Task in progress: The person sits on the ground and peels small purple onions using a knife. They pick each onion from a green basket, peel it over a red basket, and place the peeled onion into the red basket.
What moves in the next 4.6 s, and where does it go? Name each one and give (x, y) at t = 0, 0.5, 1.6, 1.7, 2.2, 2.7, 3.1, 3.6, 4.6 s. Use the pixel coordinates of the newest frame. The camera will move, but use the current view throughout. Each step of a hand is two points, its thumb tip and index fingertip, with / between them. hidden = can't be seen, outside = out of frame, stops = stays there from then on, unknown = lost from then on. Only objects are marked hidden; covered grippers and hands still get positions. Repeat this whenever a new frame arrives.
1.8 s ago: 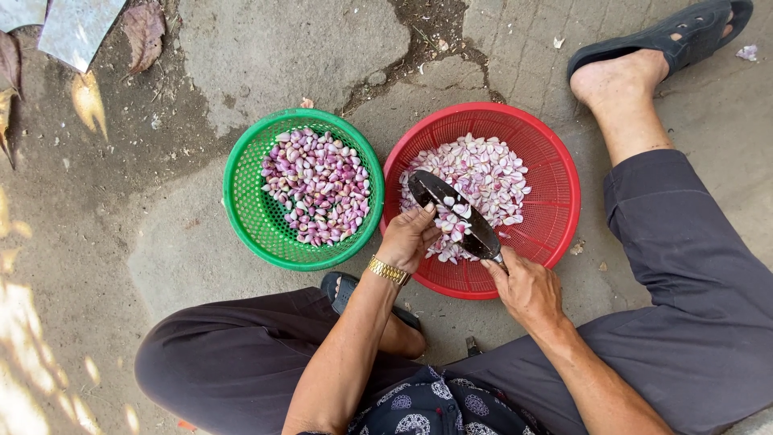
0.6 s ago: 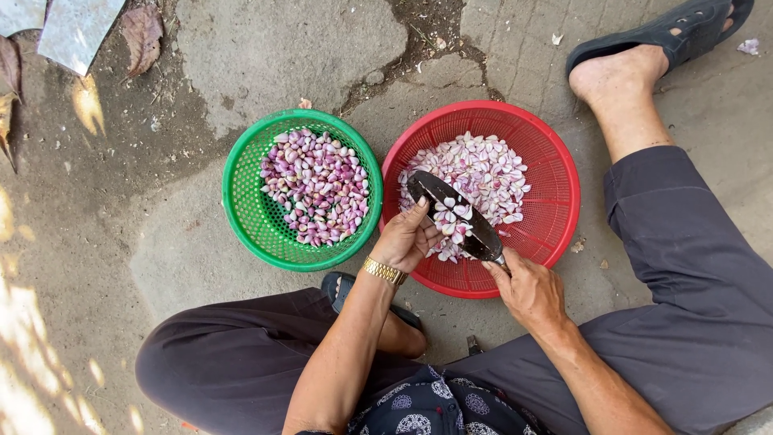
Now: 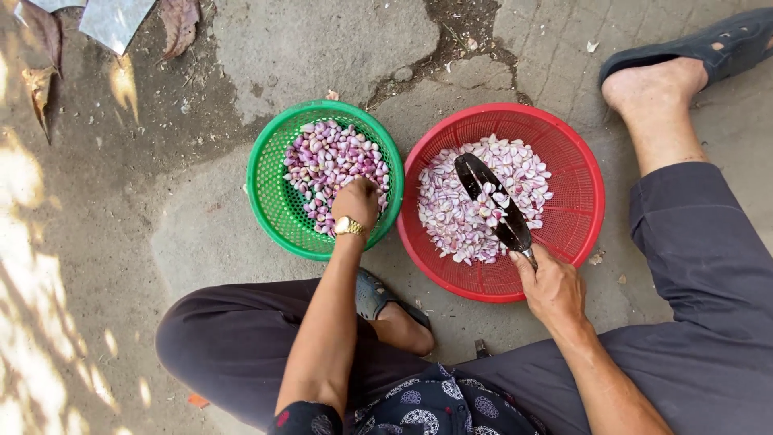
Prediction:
black slicing knife: (494, 204) (486, 207) (483, 209) (481, 212) (474, 215) (473, 214) (495, 204) (488, 205) (483, 210)
left hand: (371, 195)/(375, 192) (381, 201)/(383, 198) (432, 198)/(434, 193) (436, 198)/(438, 194) (440, 195)/(454, 208) (443, 200)/(453, 209) (437, 210)/(442, 200) (369, 202)/(368, 204) (434, 194)/(437, 200)
right hand: (518, 254)/(524, 268) (512, 256)/(518, 261) (512, 261)/(518, 262) (510, 261)/(517, 261) (506, 265)/(515, 262) (505, 263)/(512, 263) (518, 255)/(526, 261) (510, 256)/(521, 263) (511, 262)/(518, 266)

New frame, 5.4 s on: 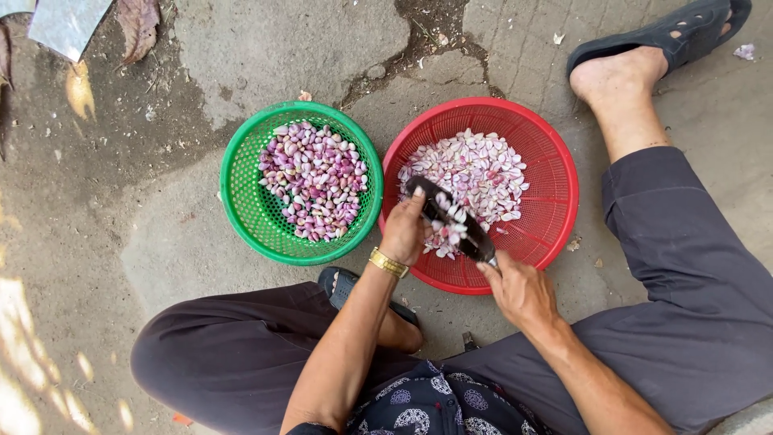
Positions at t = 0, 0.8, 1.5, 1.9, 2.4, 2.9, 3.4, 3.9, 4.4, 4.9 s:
black slicing knife: (452, 219) (458, 212) (457, 212) (469, 199) (466, 201) (455, 208) (453, 210) (460, 201) (456, 214) (456, 211)
left hand: (418, 192)/(433, 202) (431, 197)/(440, 202) (430, 196)/(441, 207) (394, 190)/(395, 183) (353, 213)/(346, 211) (387, 182)/(389, 175) (419, 192)/(438, 200) (435, 201)/(450, 209) (435, 201)/(444, 203) (433, 199)/(442, 212)
right hand: (487, 265)/(492, 268) (490, 261)/(500, 264) (490, 260)/(499, 264) (501, 244)/(509, 245) (492, 248)/(503, 252) (486, 253)/(494, 248) (487, 258)/(494, 256) (491, 250)/(500, 256) (490, 259)/(495, 263) (490, 259)/(499, 260)

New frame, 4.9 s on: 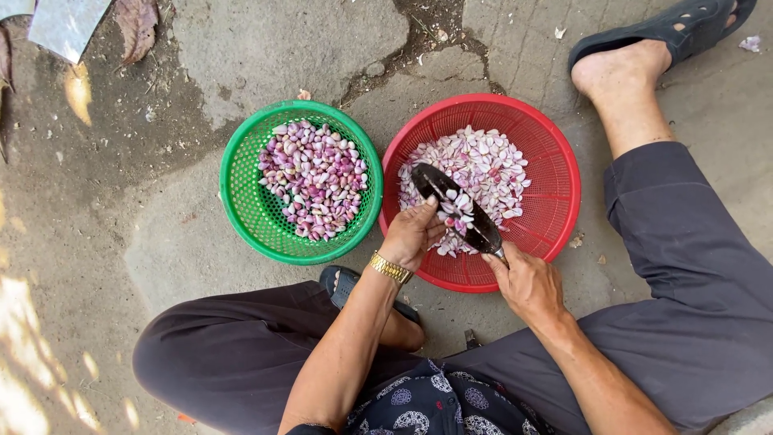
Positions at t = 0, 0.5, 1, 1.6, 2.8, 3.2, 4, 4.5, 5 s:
black slicing knife: (457, 209) (457, 210) (473, 193) (465, 199) (455, 210) (456, 209) (455, 207) (466, 198) (462, 200)
left hand: (434, 197)/(443, 210) (427, 194)/(435, 207) (389, 189)/(388, 185) (357, 207)/(351, 206) (425, 193)/(437, 200) (433, 196)/(439, 194) (433, 198)/(441, 206) (350, 204)/(353, 199) (356, 189)/(361, 186)
right hand: (491, 257)/(500, 259) (491, 258)/(501, 261) (501, 243)/(513, 238) (493, 248)/(504, 241) (488, 257)/(498, 253) (491, 256)/(497, 256) (489, 255)/(499, 256) (493, 248)/(502, 253) (490, 249)/(496, 253)

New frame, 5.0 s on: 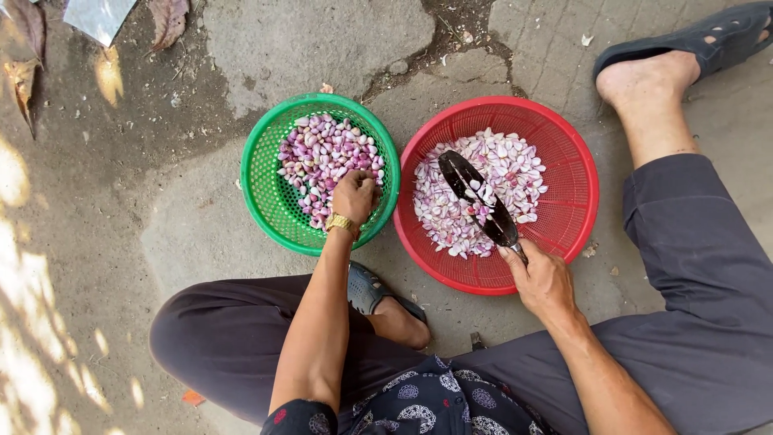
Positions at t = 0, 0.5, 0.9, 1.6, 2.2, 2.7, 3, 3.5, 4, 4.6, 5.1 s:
black slicing knife: (479, 201) (476, 205) (468, 213) (480, 201) (475, 209) (485, 195) (486, 193) (480, 196) (483, 201) (468, 216) (471, 215)
left hand: (373, 184)/(377, 181) (415, 182)/(423, 184) (437, 190)/(449, 201) (455, 203)/(465, 212) (451, 197)/(458, 207) (381, 183)/(383, 178) (348, 205)/(338, 203) (356, 181)/(354, 181) (435, 192)/(438, 187) (441, 193)/(447, 198) (448, 204)/(453, 205)
right hand: (506, 251)/(511, 256) (504, 256)/(512, 254) (501, 263)/(512, 263) (509, 254)/(516, 256) (504, 260)/(517, 259) (515, 246)/(528, 235) (513, 243)/(525, 239) (506, 249)/(516, 244) (507, 253)/(516, 256) (502, 263)/(507, 267) (505, 262)/(511, 267)

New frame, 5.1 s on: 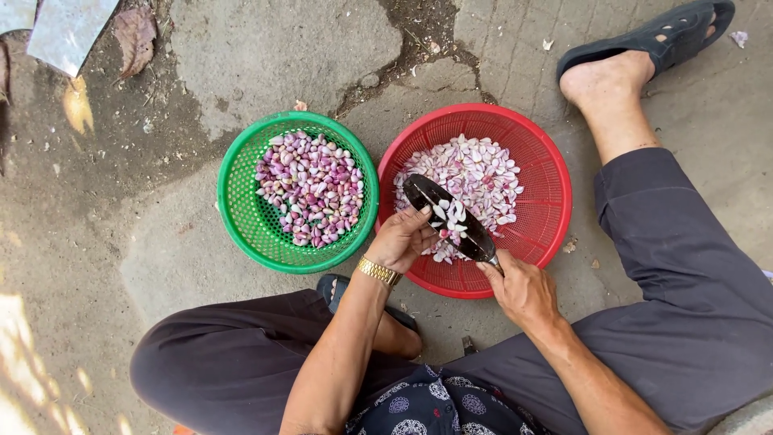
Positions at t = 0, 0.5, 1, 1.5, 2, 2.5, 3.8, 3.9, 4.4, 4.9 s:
black slicing knife: (451, 219) (469, 201) (461, 205) (451, 212) (452, 207) (456, 208) (451, 211) (449, 212) (447, 213) (446, 219)
left hand: (427, 210)/(432, 210) (403, 205)/(407, 193) (345, 199)/(349, 192) (372, 176)/(376, 179) (424, 203)/(441, 212) (424, 205)/(433, 209) (359, 216)/(352, 219) (361, 214)/(358, 213) (354, 189)/(361, 190) (386, 186)/(419, 191)
right hand: (487, 263)/(493, 268) (494, 251)/(505, 256) (489, 251)/(500, 257) (485, 259)/(496, 255) (486, 255)/(494, 256) (487, 256)/(497, 258) (482, 258)/(490, 255) stops

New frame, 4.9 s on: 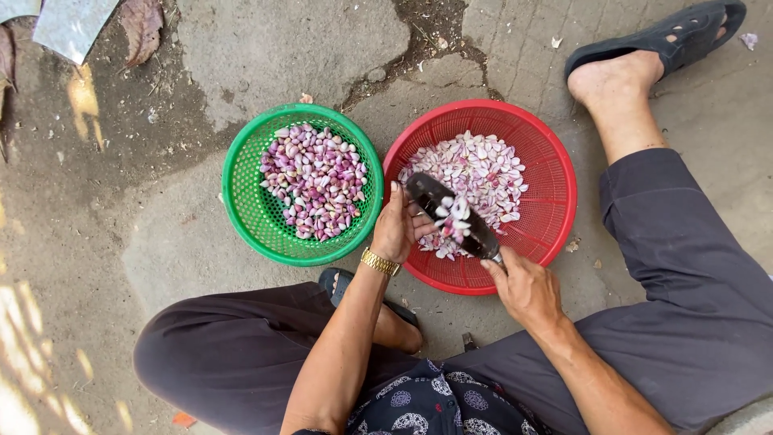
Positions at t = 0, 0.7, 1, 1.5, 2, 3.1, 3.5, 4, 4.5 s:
black slicing knife: (453, 216) (468, 203) (468, 203) (459, 210) (456, 217) (468, 196) (467, 199) (462, 210) (454, 217)
left hand: (394, 182)/(427, 187) (434, 203)/(448, 206) (437, 205)/(451, 207) (443, 206)/(450, 211) (429, 211)/(432, 203) (349, 202)/(338, 194) (405, 186)/(410, 187) (416, 199)/(420, 191) (422, 196)/(435, 202)
right hand: (487, 264)/(495, 259) (494, 253)/(504, 256) (497, 253)/(504, 258) (491, 261)/(501, 265) (490, 266)/(499, 267) (495, 249)/(506, 239) (492, 252)/(498, 251) (492, 259)/(500, 256) (489, 261)/(494, 264)

